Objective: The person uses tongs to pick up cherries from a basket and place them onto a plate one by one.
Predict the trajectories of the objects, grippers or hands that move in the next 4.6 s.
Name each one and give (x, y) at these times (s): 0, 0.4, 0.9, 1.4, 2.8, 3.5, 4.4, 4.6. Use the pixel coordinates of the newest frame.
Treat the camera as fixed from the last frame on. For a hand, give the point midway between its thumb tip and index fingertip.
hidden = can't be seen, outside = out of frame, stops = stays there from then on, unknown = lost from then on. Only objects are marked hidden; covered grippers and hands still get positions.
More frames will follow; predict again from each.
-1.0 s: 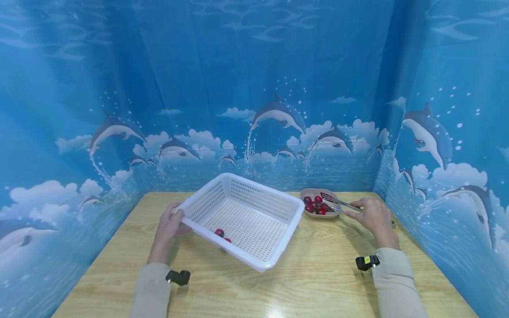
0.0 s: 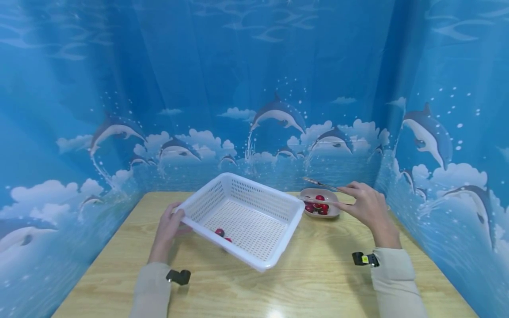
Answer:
metal tongs: (336, 196) (331, 196) (326, 197) (300, 202) (241, 202) (233, 208) (227, 210) (228, 207)
dark red cherry: (219, 232) (219, 232) (219, 232) (219, 232) (219, 232) (219, 232) (211, 226) (210, 223)
right hand: (335, 198) (331, 198) (326, 199) (301, 205) (242, 202) (234, 209) (227, 210) (228, 208)

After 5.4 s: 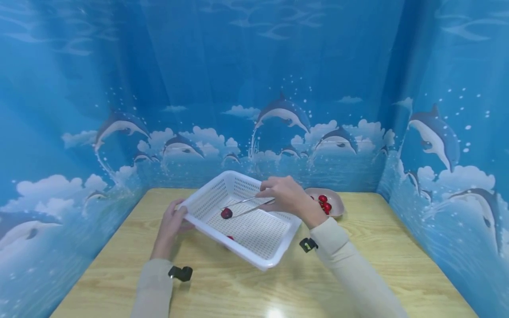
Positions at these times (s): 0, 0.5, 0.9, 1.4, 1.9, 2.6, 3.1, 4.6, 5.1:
metal tongs: (255, 202) (269, 206) (276, 204) (279, 203) (280, 205) (273, 211) (273, 207) (317, 205) (335, 199)
dark red cherry: (227, 214) (239, 214) (243, 209) (246, 209) (254, 225) (254, 225) (247, 215) (280, 201) (299, 191)
right hand: (255, 204) (271, 209) (277, 206) (280, 207) (279, 207) (277, 212) (275, 209) (316, 208) (335, 202)

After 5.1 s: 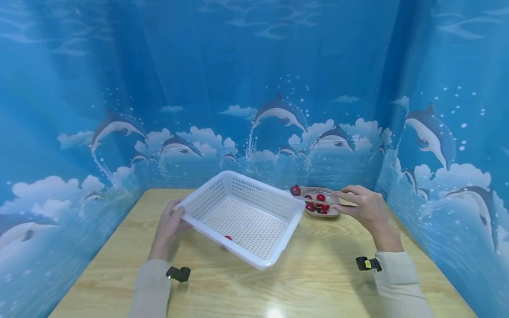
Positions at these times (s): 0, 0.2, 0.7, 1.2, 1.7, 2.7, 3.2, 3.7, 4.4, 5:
metal tongs: (332, 198) (335, 199) (345, 199) (350, 200) (352, 203) (355, 207) (356, 208) (350, 197) (336, 195) (330, 197)
dark red cherry: (296, 191) (300, 190) (311, 188) (317, 189) (321, 192) (327, 197) (322, 196) stops
right hand: (332, 201) (336, 201) (346, 201) (351, 202) (354, 205) (356, 210) (355, 209) (350, 200) (333, 196) (328, 198)

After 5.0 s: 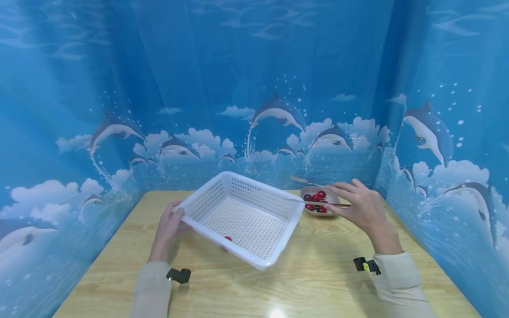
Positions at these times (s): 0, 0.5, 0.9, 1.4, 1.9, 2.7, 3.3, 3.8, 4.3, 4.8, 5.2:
metal tongs: (328, 196) (322, 197) (305, 198) (276, 200) (252, 206) (239, 218) (247, 208) (261, 208) (277, 207) (288, 209) (293, 213)
bright red cherry: (228, 238) (228, 238) (228, 238) (228, 238) (228, 238) (228, 237) (229, 227) (235, 223) (247, 219) (254, 217) (256, 219)
right hand: (326, 197) (321, 199) (302, 202) (277, 202) (251, 208) (240, 222) (247, 211) (261, 210) (277, 210) (288, 212) (291, 216)

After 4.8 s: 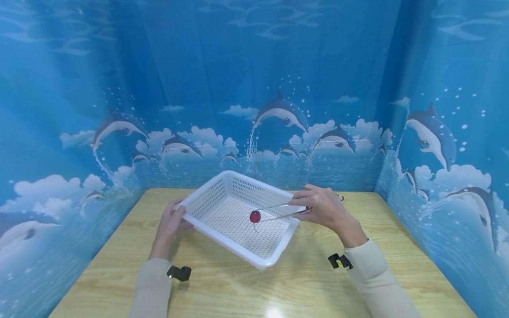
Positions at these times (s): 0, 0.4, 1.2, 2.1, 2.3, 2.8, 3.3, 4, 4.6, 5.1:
metal tongs: (289, 209) (295, 213) (300, 214) (313, 206) (319, 204) (330, 201) (340, 201) (355, 202) (357, 207) (357, 209)
bright red cherry: (255, 216) (257, 219) (261, 216) (277, 205) (282, 202) (293, 196) (306, 194) (323, 190) (330, 196) (331, 199)
right hand: (290, 213) (293, 216) (298, 216) (312, 210) (318, 207) (330, 203) (341, 204) (356, 203) (358, 207) (357, 210)

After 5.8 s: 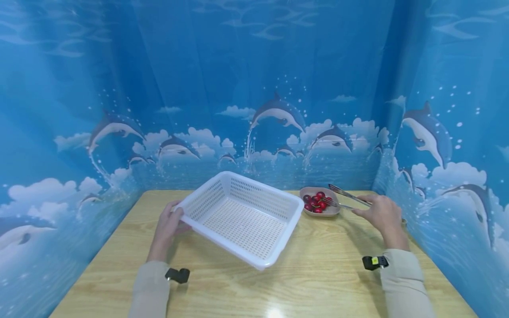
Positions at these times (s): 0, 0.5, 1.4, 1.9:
metal tongs: (355, 204) (360, 203) (374, 224) (371, 232)
right hand: (355, 205) (360, 203) (375, 226) (377, 235)

